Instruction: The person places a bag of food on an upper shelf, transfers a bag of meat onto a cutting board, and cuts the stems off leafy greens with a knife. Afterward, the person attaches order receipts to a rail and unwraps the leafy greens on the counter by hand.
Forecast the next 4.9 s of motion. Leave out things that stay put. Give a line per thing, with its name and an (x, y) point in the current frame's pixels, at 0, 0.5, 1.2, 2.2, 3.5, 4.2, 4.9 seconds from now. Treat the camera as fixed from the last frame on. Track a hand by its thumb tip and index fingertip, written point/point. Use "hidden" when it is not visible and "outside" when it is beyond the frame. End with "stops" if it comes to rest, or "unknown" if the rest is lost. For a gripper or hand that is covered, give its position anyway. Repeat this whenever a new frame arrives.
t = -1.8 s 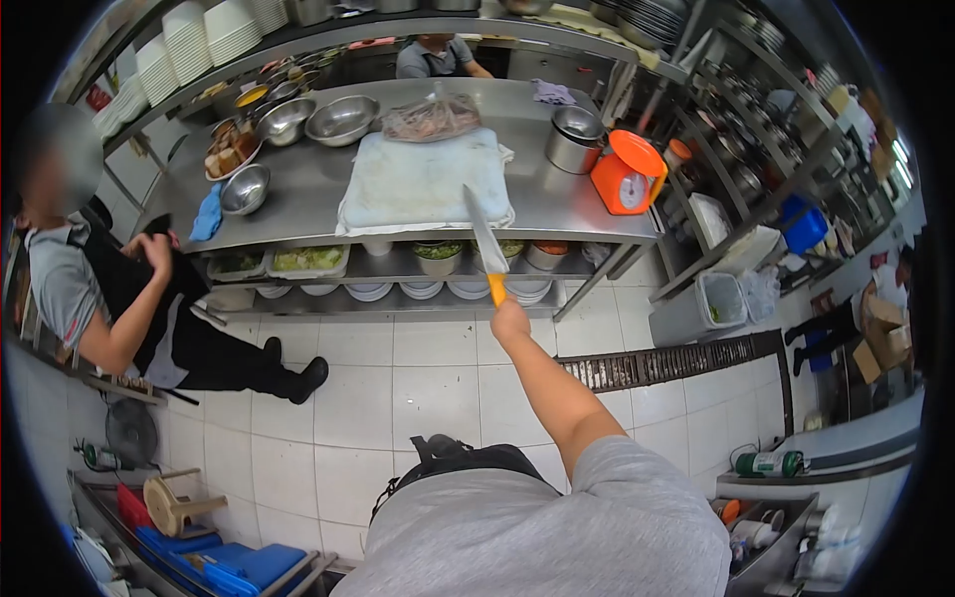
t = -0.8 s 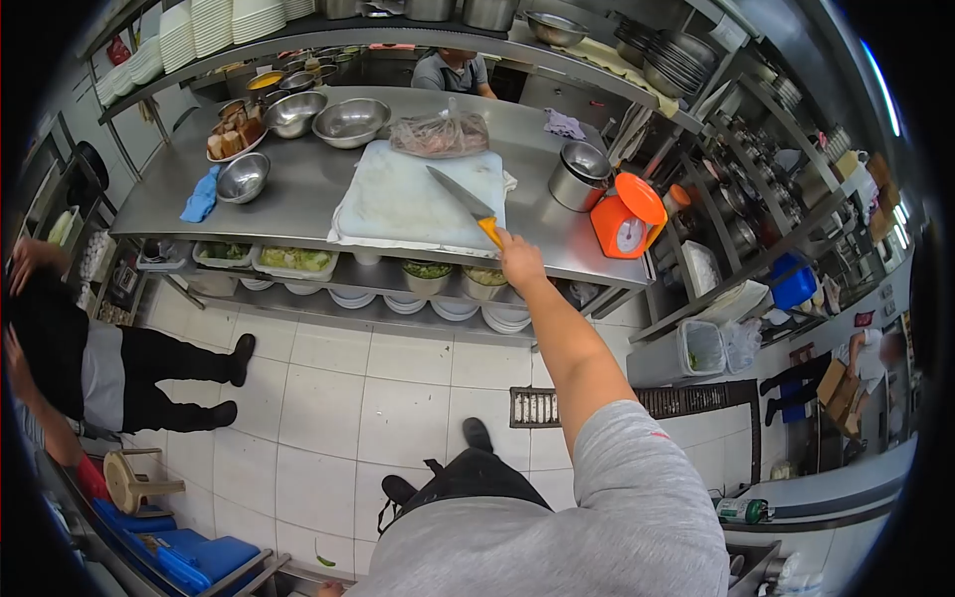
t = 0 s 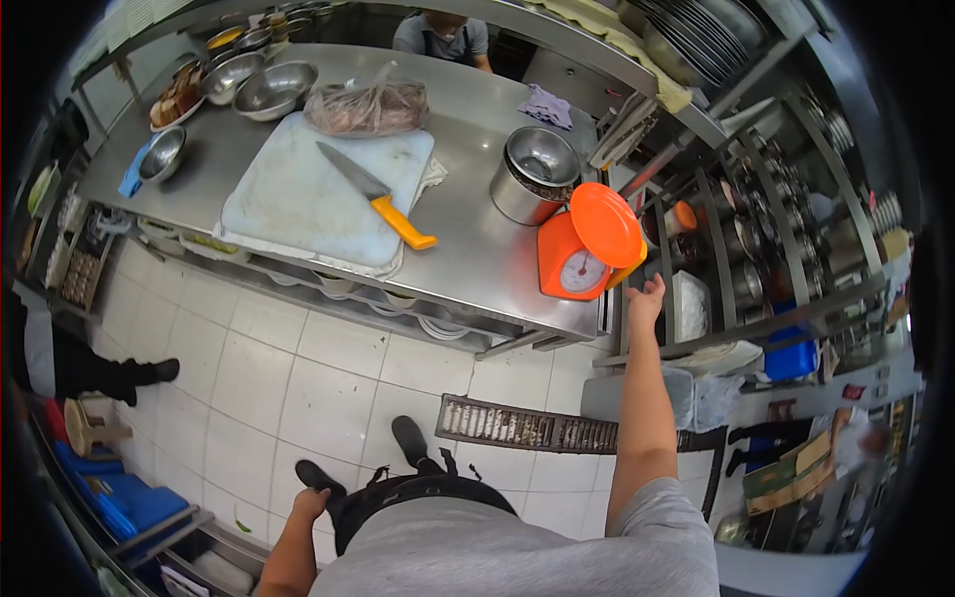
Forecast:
long knife with orange handle: (630, 266) (687, 296) (694, 303) (278, 480) (309, 452) (318, 457) (206, 427)
left hand: (327, 490)/(318, 490) (334, 489)/(329, 487) (332, 493)/(327, 491) (296, 486)/(275, 466) unknown
right hand: (629, 286)/(651, 271) (722, 279)/(727, 279) (730, 274)/(740, 275) (306, 475)/(284, 463) (317, 454)/(326, 452) (325, 459)/(333, 457) (218, 429)/(222, 428)

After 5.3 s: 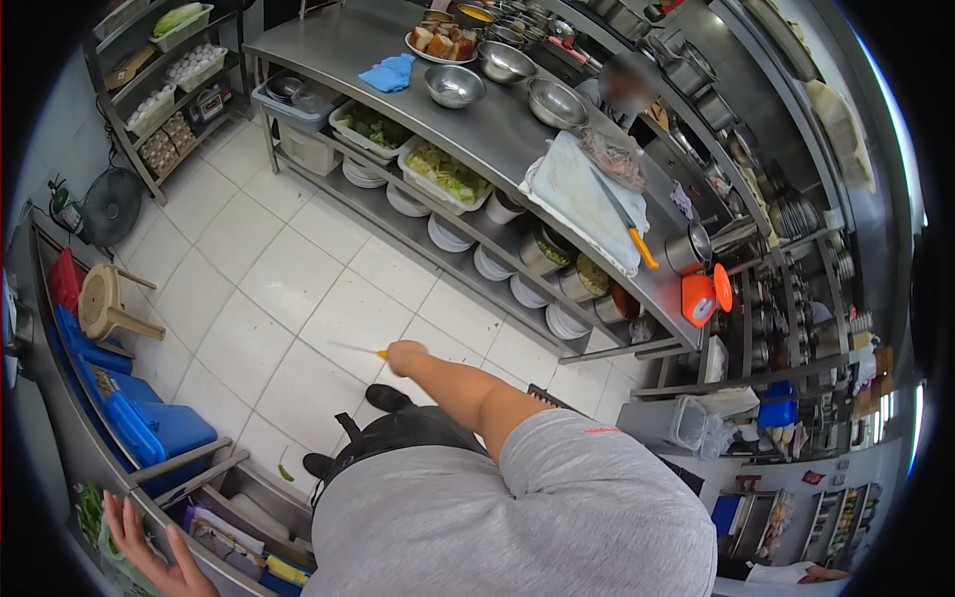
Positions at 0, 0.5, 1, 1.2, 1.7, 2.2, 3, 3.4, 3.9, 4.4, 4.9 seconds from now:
long knife with orange handle: (373, 352) (412, 415) (350, 408) (358, 407) (380, 412) (369, 401) (384, 417) (404, 419) (387, 414) (400, 418) (363, 425)
bunch of leafy greens: (101, 530) (101, 530) (101, 530) (101, 530) (101, 530) (101, 530) (101, 530) (101, 530) (101, 530) (101, 530) (138, 573)
clear plastic bag: (127, 564) (127, 564) (127, 564) (127, 564) (127, 564) (127, 564) (127, 564) (127, 564) (127, 564) (127, 564) (149, 576)
right hand: (400, 363)/(400, 362) (435, 432)/(436, 427) (380, 434)/(381, 428) (386, 431)/(387, 425) (401, 435)/(407, 429) (395, 429)/(398, 420) (405, 440)/(406, 433) (416, 443)/(422, 436) (403, 438)/(411, 432) (410, 437)/(416, 432) (384, 445)/(390, 436)

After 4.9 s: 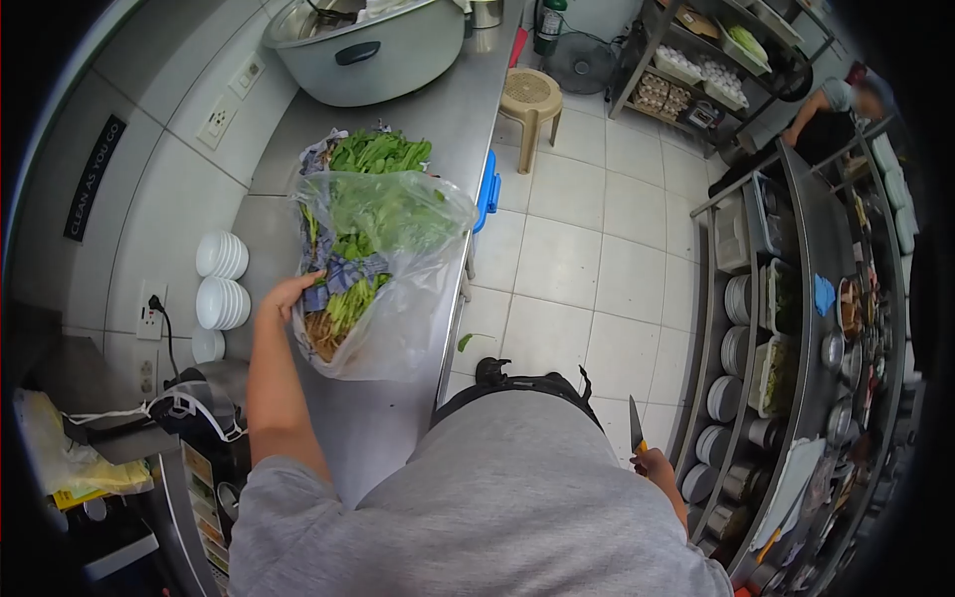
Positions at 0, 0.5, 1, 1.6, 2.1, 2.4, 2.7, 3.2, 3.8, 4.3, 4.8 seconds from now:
long knife with orange handle: (637, 436) (651, 349) (638, 196) (614, 205) (593, 176) (545, 152) (478, 162) (439, 109) (414, 120) (401, 135) (373, 143)
bunch of leafy greens: (363, 231) (360, 253) (339, 232) (347, 184) (336, 201) (332, 205) (336, 221) (325, 211) stops
clear plastic bag: (395, 261) (383, 248) (364, 178) (359, 137) (353, 150) (343, 167) (342, 201) (328, 193) stops
left hand: (321, 269)/(320, 281) (341, 306)/(346, 301) (380, 223)/(391, 218) (402, 190)/(385, 185) (359, 133)/(344, 142) (378, 209)/(351, 198) (368, 256)/(356, 258) (384, 144)/(368, 127) (386, 152)/(344, 131) (386, 163)/(345, 149) (375, 169)/(335, 157)
right hand: (631, 459)/(636, 459) (657, 370)/(663, 368) (650, 215)/(652, 210) (636, 225)/(634, 216) (619, 212)/(616, 197) (573, 198)/(572, 184) (517, 194)/(519, 182) (467, 121)/(467, 109) (459, 134)/(434, 112) (439, 143)/(414, 124) (407, 150)/(379, 134)

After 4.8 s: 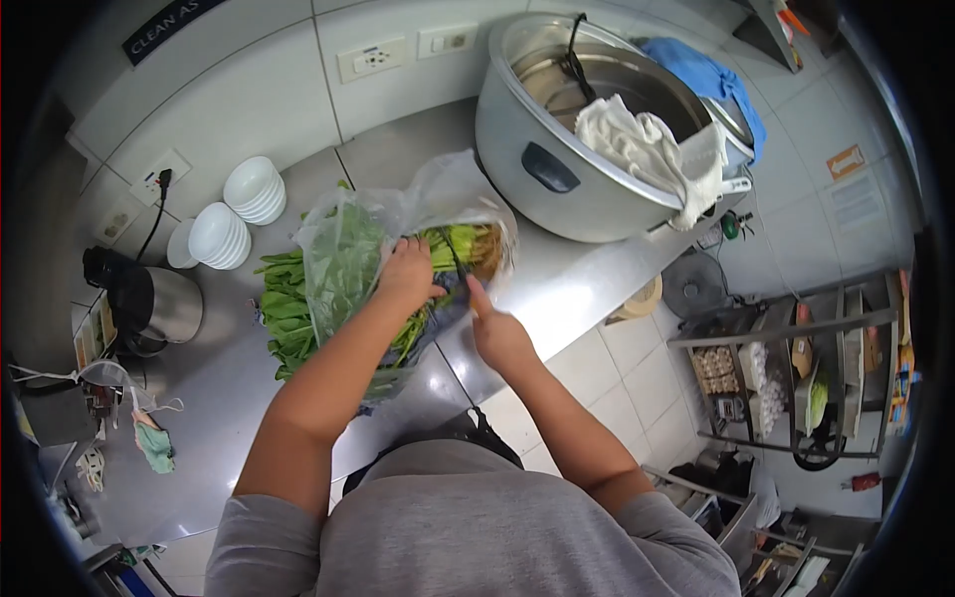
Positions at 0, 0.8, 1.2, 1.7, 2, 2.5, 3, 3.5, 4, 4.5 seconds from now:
long knife with orange handle: (464, 278) (487, 296) (507, 304) (547, 316) (511, 322) (509, 322) (595, 353) (570, 525) (456, 480) (419, 439)
bunch of leafy greens: (358, 279) (358, 279) (361, 292) (354, 296) (350, 289) (334, 293) (338, 280) (338, 280) (338, 280) (337, 294)
clear plastic bag: (388, 236) (388, 236) (388, 251) (386, 249) (387, 242) (395, 250) (406, 285) (406, 285) (398, 289) (387, 283)
left hand: (443, 293)/(424, 236) (435, 284)/(418, 235) (413, 341)/(404, 338) (452, 262)/(447, 258) (445, 268)/(447, 265) (422, 255)/(417, 253) (356, 320)/(346, 302) (405, 362)/(406, 330) (409, 316)/(411, 297) (412, 304)/(418, 296)
right hand: (481, 320)/(477, 276) (504, 328)/(505, 292) (521, 341)/(526, 302) (561, 370)/(570, 329) (541, 377)/(542, 339) (537, 369)/(536, 331) (627, 401)/(633, 365) (557, 559)/(577, 542) (454, 526)/(479, 494) (416, 484)/(439, 450)

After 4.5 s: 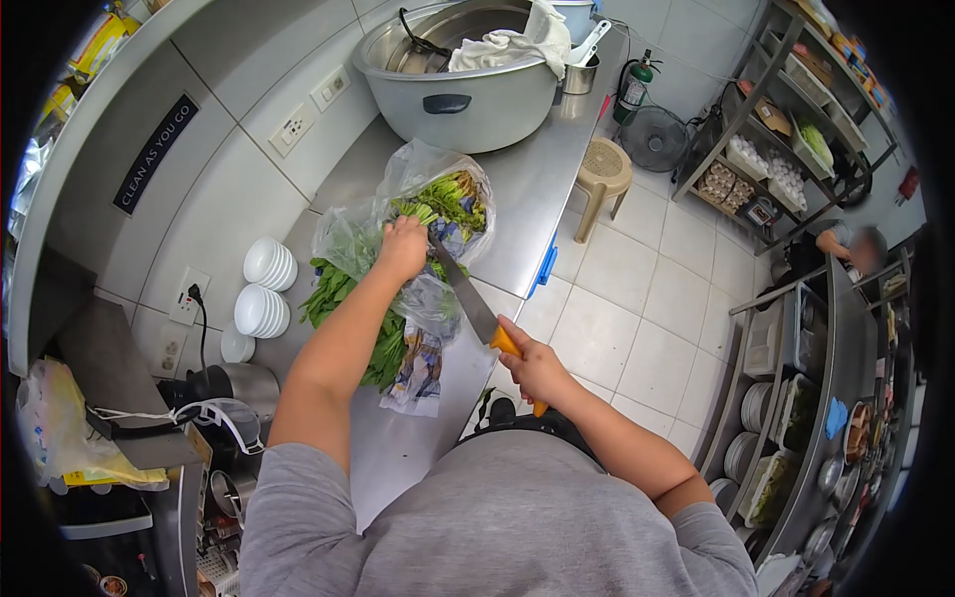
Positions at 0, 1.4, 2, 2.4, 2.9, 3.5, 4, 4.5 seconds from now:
long knife with orange handle: (480, 315) (486, 295) (548, 305) (589, 313) (697, 446) outside outside hidden
clear plastic bag: (400, 254) (421, 257) stops
scrap of blue printed paper: hidden (373, 222) (420, 188) (392, 130) (610, 347) (709, 487) outside outside
left hand: (421, 243)/(422, 237) (374, 214)/(368, 205) (418, 182)/(419, 171) (382, 118)/(375, 108) (606, 324)/(608, 316) (717, 483)/(722, 472) (735, 595)/(737, 591) outside
right hand: (503, 354)/(504, 317) (502, 338)/(508, 300) (552, 353)/(562, 309) (583, 356)/(596, 320) (671, 460)/(686, 452) outside outside outside

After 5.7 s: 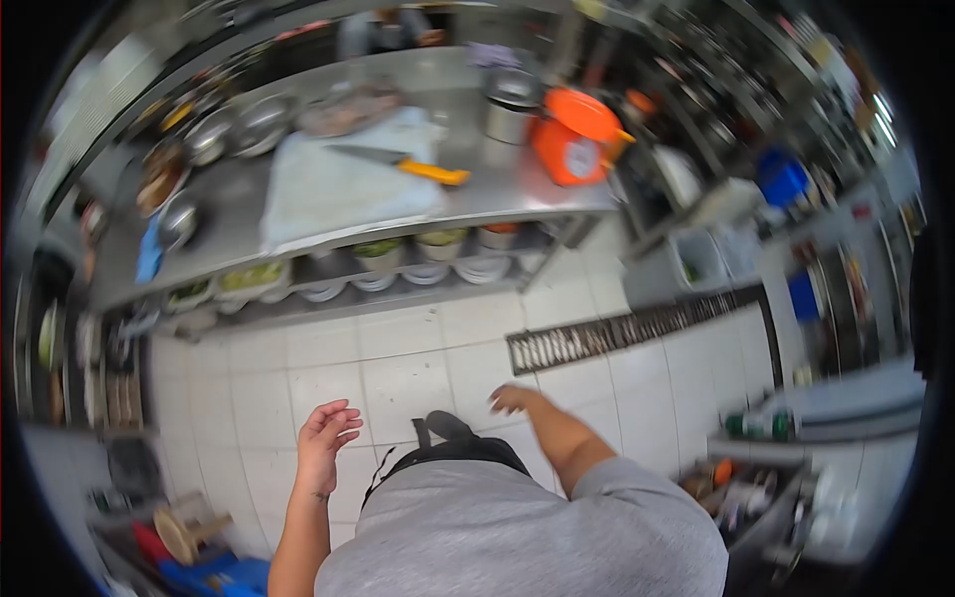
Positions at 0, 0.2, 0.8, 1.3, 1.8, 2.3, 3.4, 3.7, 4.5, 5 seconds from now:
left hand: (341, 411)/(346, 402) (266, 492)/(268, 480) outside outside outside outside outside outside outside outside
right hand: (493, 400)/(491, 394) (373, 431)/(366, 419) outside outside outside outside unknown

